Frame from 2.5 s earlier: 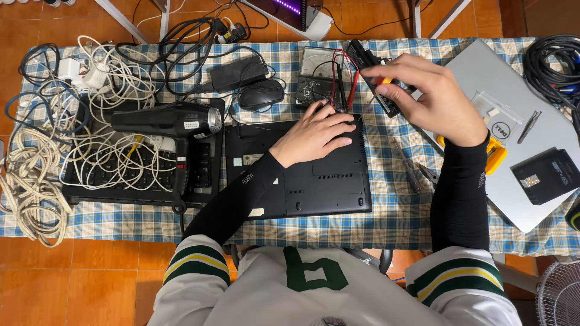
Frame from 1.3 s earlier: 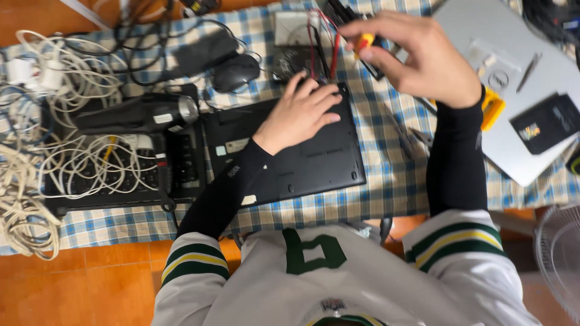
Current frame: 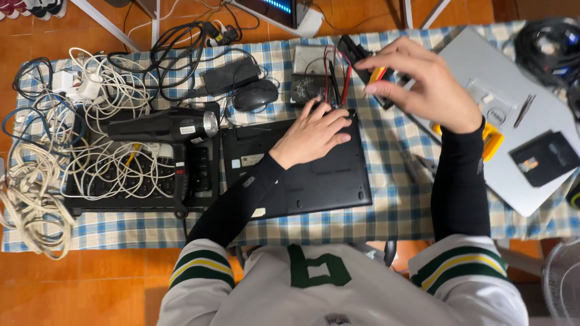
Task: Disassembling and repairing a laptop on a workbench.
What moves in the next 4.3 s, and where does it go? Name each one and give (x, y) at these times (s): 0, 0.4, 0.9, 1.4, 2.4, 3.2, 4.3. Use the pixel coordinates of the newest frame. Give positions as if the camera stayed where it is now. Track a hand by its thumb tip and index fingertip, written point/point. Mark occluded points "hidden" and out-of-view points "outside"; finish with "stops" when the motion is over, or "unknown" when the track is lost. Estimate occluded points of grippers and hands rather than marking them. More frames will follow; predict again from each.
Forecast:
red and yellow screwdriver: (375, 79) (396, 85) (401, 98) (390, 112) (396, 111) stops
right hand: (368, 93)/(361, 67) (392, 87)/(401, 61) (396, 99)/(413, 84) (391, 109)/(403, 100) (397, 113)/(419, 99) (398, 118)/(415, 97) (395, 113)/(412, 102)

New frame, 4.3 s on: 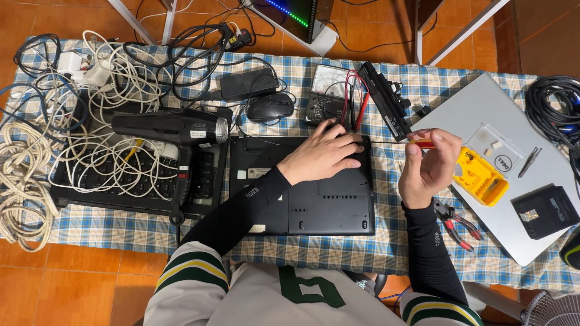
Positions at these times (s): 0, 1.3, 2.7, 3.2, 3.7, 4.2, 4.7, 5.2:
red and yellow screwdriver: (412, 142) (416, 143) (414, 137) (403, 123) (397, 129) (404, 127) (408, 133) (411, 129)
right hand: (411, 142)/(431, 134) (417, 141)/(438, 132) (416, 138)/(441, 122) (400, 117)/(411, 110) (394, 137)/(394, 119) (400, 136)/(400, 117) (402, 143)/(403, 120) (404, 138)/(406, 111)

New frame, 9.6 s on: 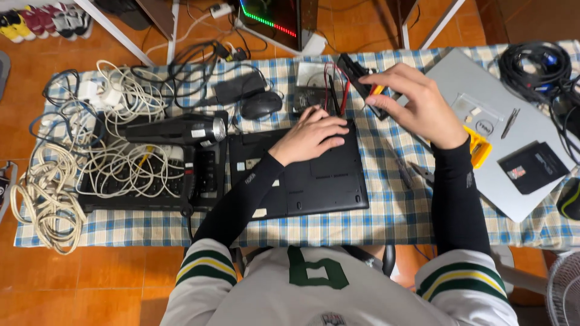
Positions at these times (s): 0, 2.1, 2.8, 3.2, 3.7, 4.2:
red and yellow screwdriver: (374, 93) hidden hidden hidden hidden (480, 174)
left hand: (342, 144)/(345, 133) (344, 147)/(346, 136) (343, 148)/(345, 137) (344, 149)/(346, 137) (337, 153)/(341, 141) (331, 151)/(333, 140)

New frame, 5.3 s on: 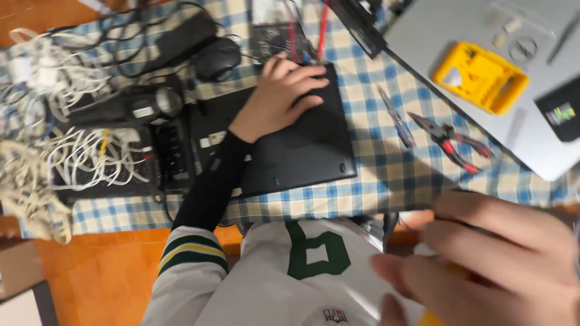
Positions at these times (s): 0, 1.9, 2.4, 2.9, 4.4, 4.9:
red and yellow screwdriver: (444, 294) hidden hidden hidden (350, 98) (439, 36)
black Samsung laptop: (272, 133) (272, 133) (272, 133) (272, 133) (300, 148) (316, 140)
left hand: (322, 103)/(327, 85) (224, 92)/(224, 103) (229, 107)/(230, 107) (267, 105)/(266, 99) (297, 119)/(290, 112) unknown

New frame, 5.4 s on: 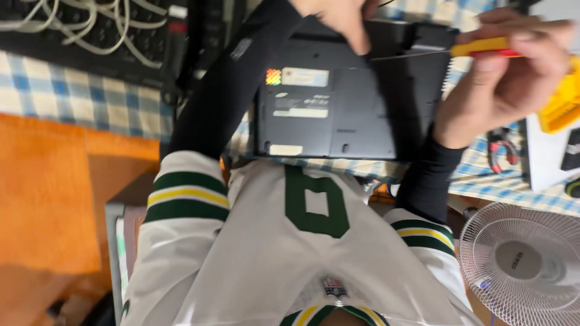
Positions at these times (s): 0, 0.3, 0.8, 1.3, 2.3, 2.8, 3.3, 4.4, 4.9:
red and yellow screwdriver: (462, 50) (452, 56) (447, 58) (445, 51) (444, 55) (435, 56) (436, 54) (450, 44) (445, 47)
black Samsung laptop: (353, 91) (346, 92) (343, 89) (343, 85) (346, 91) (343, 88) (340, 87) stops
left hand: (359, 49)/(360, 16) (355, 49)/(351, 13) (358, 46)/(358, 25) (355, 40)/(354, 31) (355, 46)/(356, 30) (354, 45)/(354, 32) (354, 42)/(354, 21) (356, 42)/(366, 1) (352, 42)/outside
right hand: (488, 60)/(519, 37) (465, 66)/(495, 34) (431, 63)/(479, 37) (434, 51)/(483, 25) (432, 57)/(474, 39) (421, 56)/(472, 32) (416, 57)/(469, 36) (439, 55)/(485, 24) (453, 53)/(485, 27)

